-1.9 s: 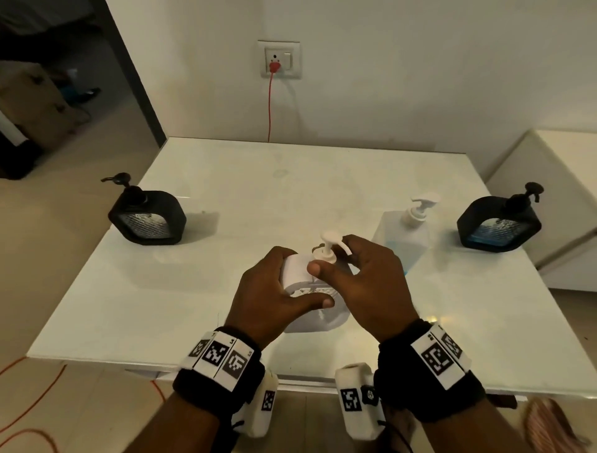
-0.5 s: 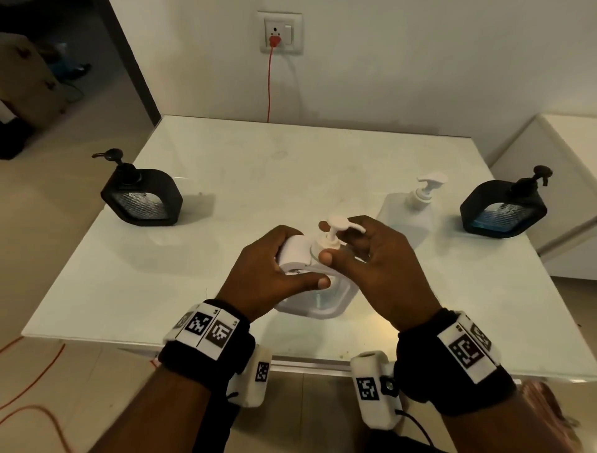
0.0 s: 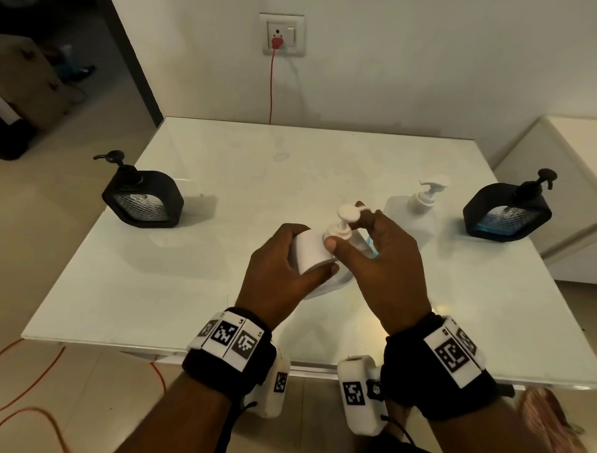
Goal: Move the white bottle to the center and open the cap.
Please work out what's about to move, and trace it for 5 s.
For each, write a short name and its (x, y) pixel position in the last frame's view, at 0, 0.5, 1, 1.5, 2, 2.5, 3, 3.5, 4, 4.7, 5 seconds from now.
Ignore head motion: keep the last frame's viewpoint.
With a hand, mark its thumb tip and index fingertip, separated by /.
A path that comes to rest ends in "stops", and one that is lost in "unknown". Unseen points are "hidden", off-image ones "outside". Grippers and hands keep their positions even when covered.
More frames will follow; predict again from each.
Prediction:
white square bottle: (322, 262) (317, 253) (317, 255) (318, 257) (317, 254) (314, 254) (317, 255) (304, 253) (312, 251) (332, 260) (335, 261)
white pump cap with tube: (340, 230) (331, 223) (338, 223) (341, 226) (335, 224) (333, 225) (357, 205) (375, 196) (453, 176) (491, 249) (459, 258)
left hand: (336, 266)/(310, 235) (328, 258)/(303, 229) (335, 261)/(309, 231) (337, 261)/(311, 233) (331, 261)/(306, 232) (328, 261)/(303, 232) (319, 264)/(299, 237) (307, 259)/(287, 232) (317, 247)/(292, 223) (330, 258)/(312, 233) (330, 265)/(315, 235)
right hand: (330, 236)/(341, 214) (340, 228)/(348, 203) (325, 233)/(346, 213) (332, 230)/(346, 208) (333, 226)/(344, 202) (333, 230)/(346, 204) (355, 210)/(364, 191) (373, 199)/(388, 177) (459, 181)/(485, 149) (477, 252)/(497, 244) (456, 252)/(473, 251)

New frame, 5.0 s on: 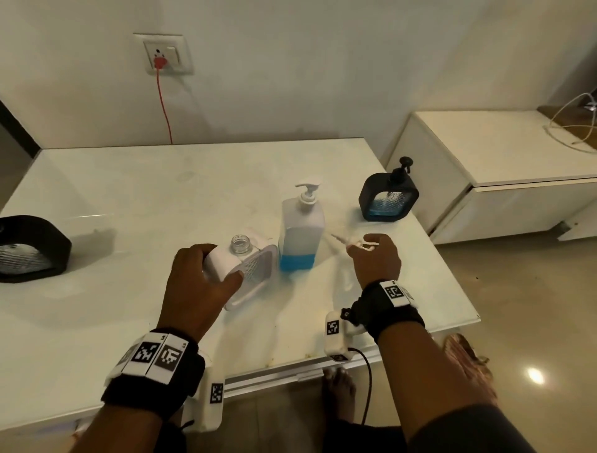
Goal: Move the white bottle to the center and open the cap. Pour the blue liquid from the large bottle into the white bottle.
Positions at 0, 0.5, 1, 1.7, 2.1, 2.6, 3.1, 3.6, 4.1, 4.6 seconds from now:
white square bottle: (243, 272) (240, 275) (229, 261) (228, 267) (244, 274) (236, 267) (221, 265) (229, 276) (238, 275) (226, 273)
white pump cap with tube: (354, 244) (342, 251) (340, 252) (334, 256) stops
large clear pump bottle of blue liquid: (301, 233) (301, 233) (301, 233) (301, 233) (301, 233) (301, 233) (292, 244) (279, 264) (283, 264) (277, 265)
left hand: (238, 276)/(218, 251) (244, 283)/(218, 258) (235, 262)/(199, 246) (199, 240)/(233, 241) (257, 323)/(220, 225) (257, 297)/(204, 214) (234, 293)/(201, 220) (241, 305)/(210, 222) (253, 305)/(220, 232) (242, 304)/(209, 232)
right hand: (353, 239)/(367, 235) (355, 237)/(369, 231) (293, 224)/(307, 212) (230, 302)/(240, 202) (262, 304)/(249, 212) (320, 223)/(332, 195) (292, 252)/(298, 208) (280, 278)/(274, 228) (273, 281)/(272, 229) (269, 289)/(272, 218)

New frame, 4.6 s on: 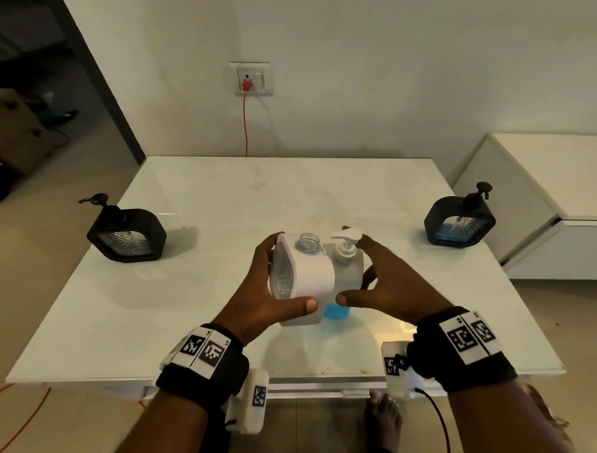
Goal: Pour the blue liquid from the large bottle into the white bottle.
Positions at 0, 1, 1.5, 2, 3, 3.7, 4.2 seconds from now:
white square bottle: (302, 277) (279, 262) (284, 275) (285, 274) (296, 279) (296, 275) (300, 276)
left hand: (316, 307)/(288, 238) (222, 243)/(269, 238) (247, 255)/(278, 257) (253, 248)/(279, 250) (260, 255)/(286, 251) (263, 249)/(286, 247) (265, 249)/(288, 246)
right hand: (335, 298)/(343, 231) (289, 270)/(314, 275) (370, 256)/(380, 224) (334, 292)/(337, 243) (380, 173)/(353, 222) (317, 187)/(333, 237) (312, 210)/(332, 239)

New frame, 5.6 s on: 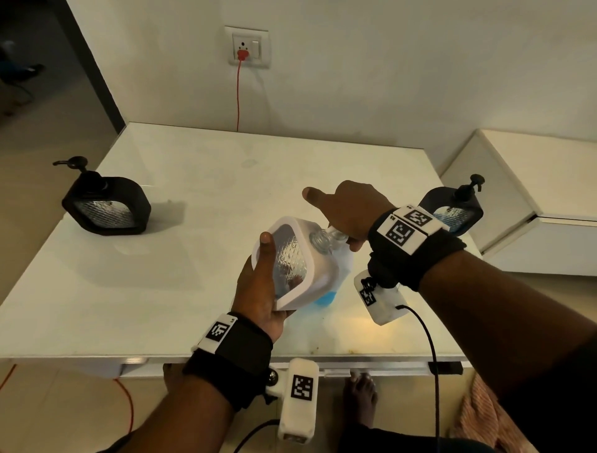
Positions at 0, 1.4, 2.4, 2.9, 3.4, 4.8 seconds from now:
right hand: (304, 189)/(332, 222) (316, 198)/(339, 220) (311, 196)/(335, 220) (317, 197)/(335, 222) (318, 199)/(336, 222) (310, 197)/(336, 217)

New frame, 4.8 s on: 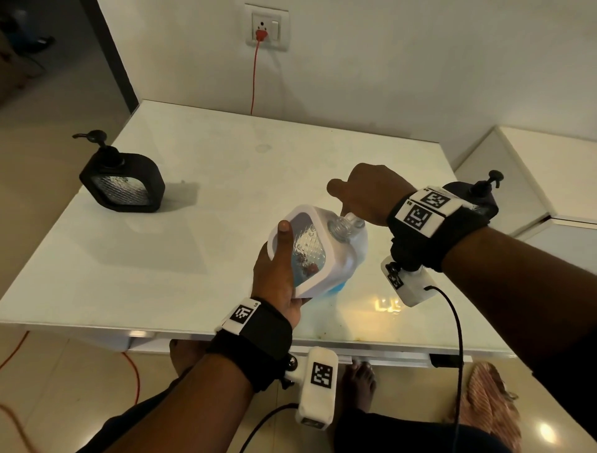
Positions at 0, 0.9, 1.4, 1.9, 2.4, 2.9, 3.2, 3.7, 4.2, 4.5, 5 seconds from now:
right hand: (328, 184)/(352, 205) (327, 185)/(348, 207) (329, 185)/(349, 205) (329, 184)/(351, 204) (332, 184)/(353, 204) (329, 184)/(349, 204) (321, 179)/(348, 203) (322, 178)/(349, 205) (331, 183)/(349, 203) (321, 177)/(346, 204) (320, 170)/(346, 205)

